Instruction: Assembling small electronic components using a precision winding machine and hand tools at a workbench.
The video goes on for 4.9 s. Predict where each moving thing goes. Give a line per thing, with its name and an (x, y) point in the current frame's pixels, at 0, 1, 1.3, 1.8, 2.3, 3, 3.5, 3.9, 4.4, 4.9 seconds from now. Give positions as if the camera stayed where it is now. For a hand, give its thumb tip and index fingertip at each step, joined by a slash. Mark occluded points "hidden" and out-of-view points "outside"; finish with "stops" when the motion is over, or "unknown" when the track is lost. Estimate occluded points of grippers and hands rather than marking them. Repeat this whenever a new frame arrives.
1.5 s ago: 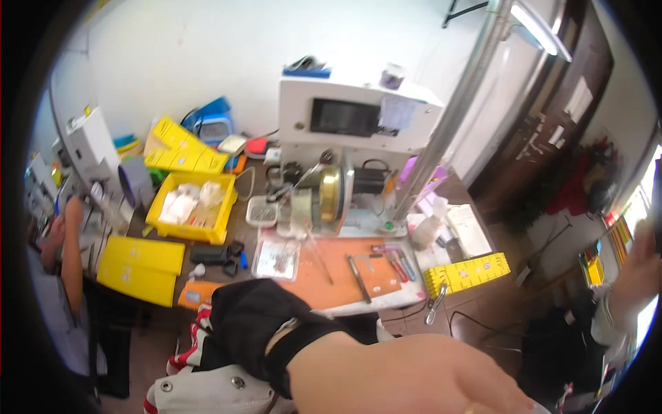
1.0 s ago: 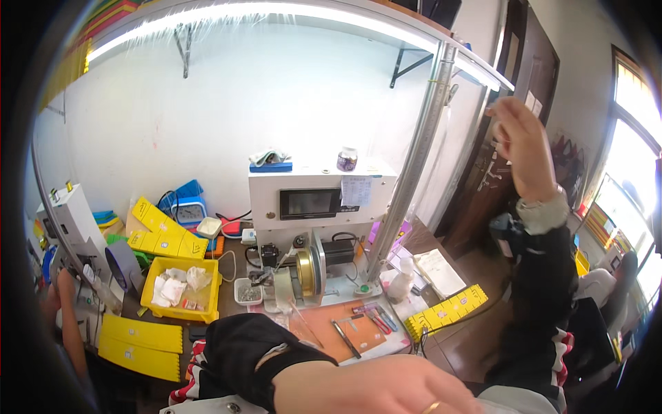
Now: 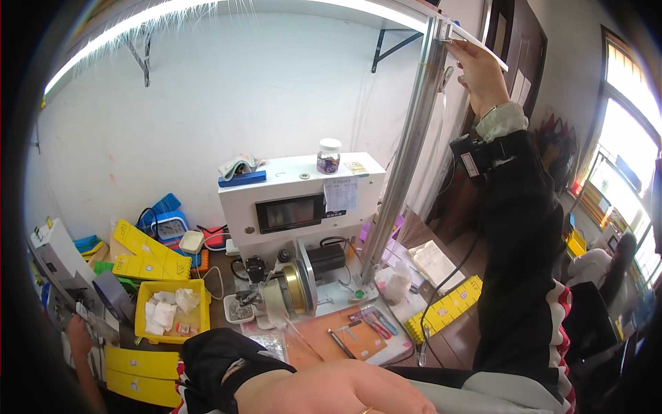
left hand: outside outside outside outside (333, 399)/(412, 373) (224, 149)/(306, 94) (340, 159)/(334, 111) outside outside unknown
right hand: (447, 43)/(441, 43) (438, 213)/(428, 198) (490, 207)/(484, 186) (446, 189)/(445, 170) (452, 86)/(451, 82) (456, 83)/(455, 74) (456, 72)/(454, 63) (461, 89)/(461, 81) (453, 84)/(454, 74) (443, 85)/(446, 77)

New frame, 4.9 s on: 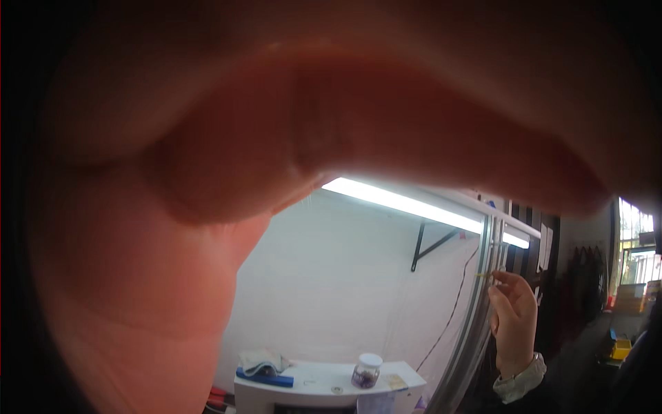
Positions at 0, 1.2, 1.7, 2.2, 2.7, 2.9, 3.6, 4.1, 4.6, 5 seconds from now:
left hand: (373, 106)/(234, 15) outside outside outside outside outside outside outside outside outside
right hand: (493, 287)/(495, 277) (485, 264)/(482, 266) outside outside outside outside outside outside outside outside

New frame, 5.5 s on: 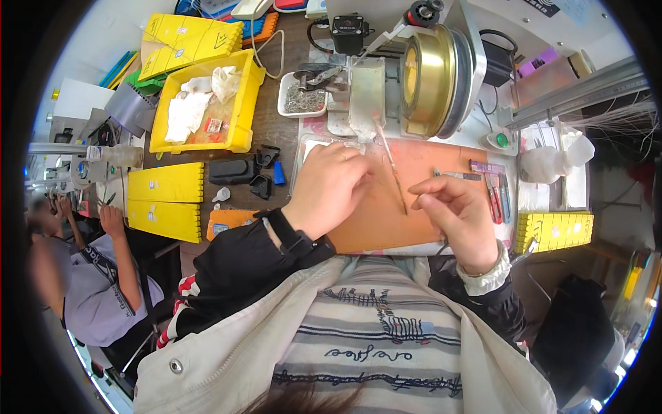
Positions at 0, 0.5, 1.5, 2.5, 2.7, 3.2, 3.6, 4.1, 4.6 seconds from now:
strand of clear fishing line: (391, 186) (400, 187) (325, 117) (349, 75) (353, 70) (355, 77) (359, 73) (359, 82) (355, 85)
left hand: (364, 184)/(367, 175) (380, 186)/(379, 182) (290, 123)/(287, 107) (332, 74)/(332, 55) (341, 73)/(340, 57) (340, 72)/(348, 65) (341, 72)/(348, 68) (322, 132)/(283, 80) (331, 132)/(307, 94)
right hand: (421, 202)/(413, 190) (420, 205)/(414, 193) (359, 122)/(353, 116) (353, 142)/(357, 145) (354, 145)/(357, 148) (357, 88)/(355, 89) (359, 81)/(359, 85) stops

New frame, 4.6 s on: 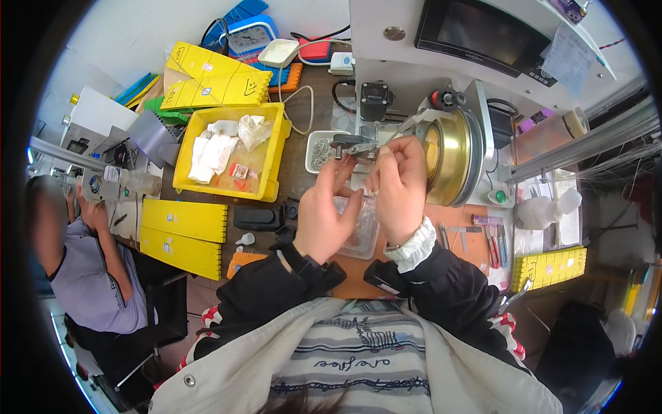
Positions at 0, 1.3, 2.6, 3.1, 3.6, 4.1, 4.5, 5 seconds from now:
strand of clear fishing line: (381, 152) (342, 159) (389, 190) (374, 183) (354, 173) (338, 148) (332, 138) (331, 142)
left hand: (355, 191)/(335, 155) (332, 157)/(335, 165) (379, 192)/(382, 189) (366, 186)/(368, 181) (343, 174)/(348, 173) (328, 152)/(330, 151) (326, 141)/(324, 145) (327, 142)/(323, 148)
right hand: (384, 148)/(383, 149) (376, 200)/(380, 178) (540, 189)/(537, 185) (526, 179)/(523, 181) (520, 173)/(518, 176) (505, 171)/(501, 171) (506, 170)/(502, 171) (512, 193)/(507, 190)

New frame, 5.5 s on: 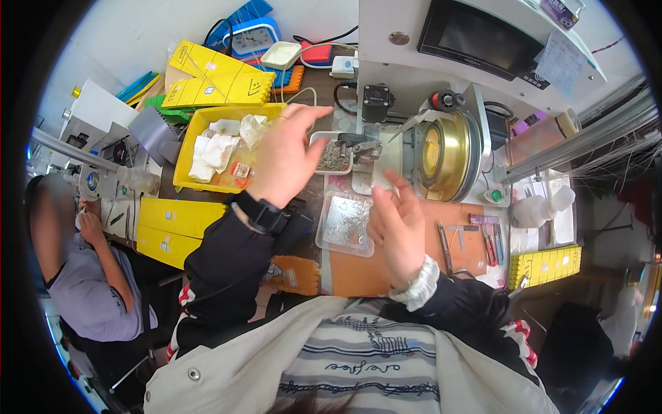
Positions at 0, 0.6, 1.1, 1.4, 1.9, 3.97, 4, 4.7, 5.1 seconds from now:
thin glue brush: hidden hidden hidden hidden hidden (397, 212) (398, 209) (413, 179) (385, 215)
left hand: (324, 137)/(327, 116) (383, 138)/(396, 137) (369, 132)/(369, 129) (371, 209)/(371, 202) (386, 134)/(395, 127) (379, 187)/(377, 187) (379, 187)/(377, 187) (377, 192)/(380, 190) (379, 191)/(385, 189)
right hand: (368, 194)/(372, 173) (394, 150)/(389, 146) (395, 153)/(384, 153) (385, 166)/(375, 170) (387, 141)/(380, 142) (410, 229)/(402, 216) (411, 230)/(402, 218) (429, 234)/(418, 211) (417, 236)/(407, 204)

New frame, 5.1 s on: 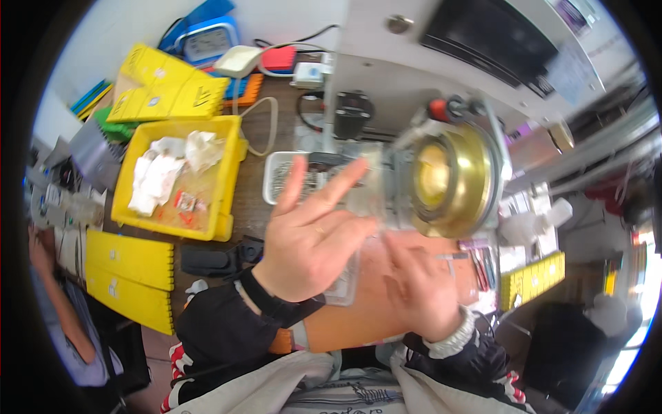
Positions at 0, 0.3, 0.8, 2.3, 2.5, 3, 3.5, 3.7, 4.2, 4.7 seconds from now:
thin glue brush: (366, 258) (341, 292) stops
left hand: (357, 228)/(364, 224) (344, 219)/(349, 220) (341, 218)/(347, 221) (350, 229)/(359, 227) (352, 228)/(359, 227) (356, 226)/(358, 229) stops
right hand: (402, 274)/(390, 238) (470, 263)/(477, 227) (474, 261)/(485, 227) (444, 282)/(448, 255) (444, 282)/(451, 254) (443, 282)/(444, 257) stops

